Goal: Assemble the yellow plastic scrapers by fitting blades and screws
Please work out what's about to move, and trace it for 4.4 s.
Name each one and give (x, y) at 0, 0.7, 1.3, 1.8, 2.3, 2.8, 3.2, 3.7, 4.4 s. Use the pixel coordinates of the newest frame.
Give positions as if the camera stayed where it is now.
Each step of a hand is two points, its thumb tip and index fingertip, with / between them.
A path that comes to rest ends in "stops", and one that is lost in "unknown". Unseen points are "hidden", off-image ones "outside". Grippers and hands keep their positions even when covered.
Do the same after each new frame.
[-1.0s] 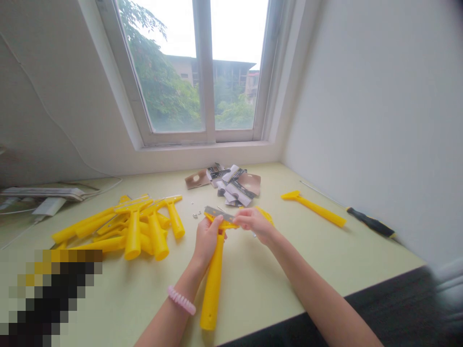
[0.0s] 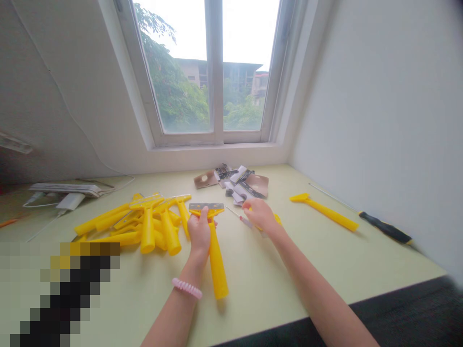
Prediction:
yellow plastic scraper handle: (216, 254) (218, 260) (221, 267) (219, 266) (220, 265) (222, 265) (227, 267) (231, 266) (234, 259)
metal scraper blade: (206, 206) (218, 210) (230, 215) (225, 210) (220, 209) (224, 207) (224, 208) (226, 210) (232, 205)
yellow plastic clamp plate: (277, 219) (275, 216) (256, 197) (232, 212) (223, 213) (226, 213) (226, 215) (228, 216) (234, 210)
left hand: (207, 206)/(209, 212) (218, 210)/(219, 215) (231, 215)/(230, 221) (227, 215)/(227, 219) (223, 214)/(224, 218) (213, 209)/(225, 213) (210, 210)/(215, 213) (209, 211)/(214, 212) (230, 213)/(234, 215)
right hand: (247, 210)/(243, 212) (269, 215)/(274, 216) (255, 195)/(247, 202) (237, 213)/(239, 214) (232, 214)/(229, 216) (233, 213)/(230, 215) (232, 214)/(230, 215) (231, 215)/(229, 207) (237, 210)/(237, 205)

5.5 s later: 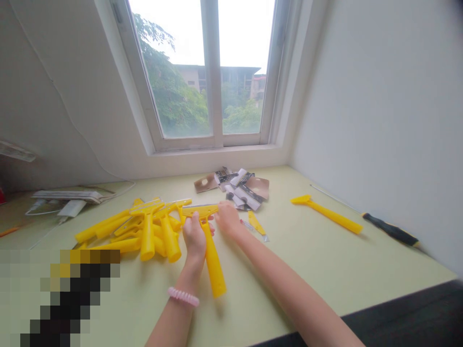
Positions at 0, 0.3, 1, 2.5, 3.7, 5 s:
yellow plastic scraper handle: (211, 253) (212, 254) (217, 259) (210, 249) (218, 265) (214, 259)
metal scraper blade: (201, 205) (202, 206) (211, 210) (196, 205) (225, 216) (217, 210)
yellow plastic clamp plate: (202, 211) (203, 211) (211, 217) (197, 211) (225, 222) (217, 216)
left hand: (198, 210)/(205, 214) (201, 211)/(207, 216) (212, 214)/(215, 219) (201, 212)/(201, 215) (225, 224)/(225, 224) (218, 219)/(218, 218)
right hand: (218, 211)/(216, 214) (217, 211)/(214, 213) (223, 217)/(221, 216) (220, 214)/(215, 214) (228, 205)/(228, 205) (223, 210)/(222, 216)

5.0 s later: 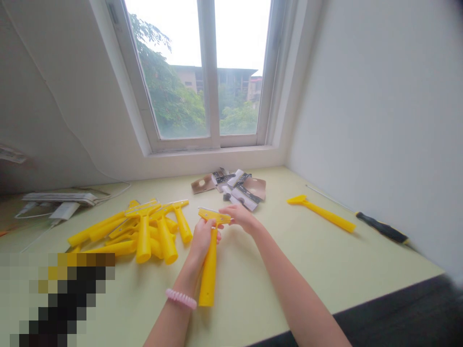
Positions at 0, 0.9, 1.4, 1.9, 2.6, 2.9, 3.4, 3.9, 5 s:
yellow plastic scraper handle: (211, 260) (212, 257) (214, 262) (209, 252) (201, 238) (206, 241) (206, 243) (205, 242) (203, 239)
metal scraper blade: (214, 211) (220, 207) (224, 207) hidden hidden hidden hidden hidden hidden
yellow plastic clamp plate: (214, 217) (221, 213) (224, 214) hidden hidden hidden hidden hidden hidden
left hand: (215, 220)/(215, 219) (220, 219)/(210, 202) (222, 237)/(231, 216) unknown
right hand: (220, 211)/(219, 217) (226, 212)/(229, 215) (229, 212)/(233, 215) (223, 203)/(219, 210) (226, 209)/(223, 210) (224, 207)/(224, 208) (223, 208)/(224, 209) (223, 208)/(225, 208) (251, 204)/(250, 204)

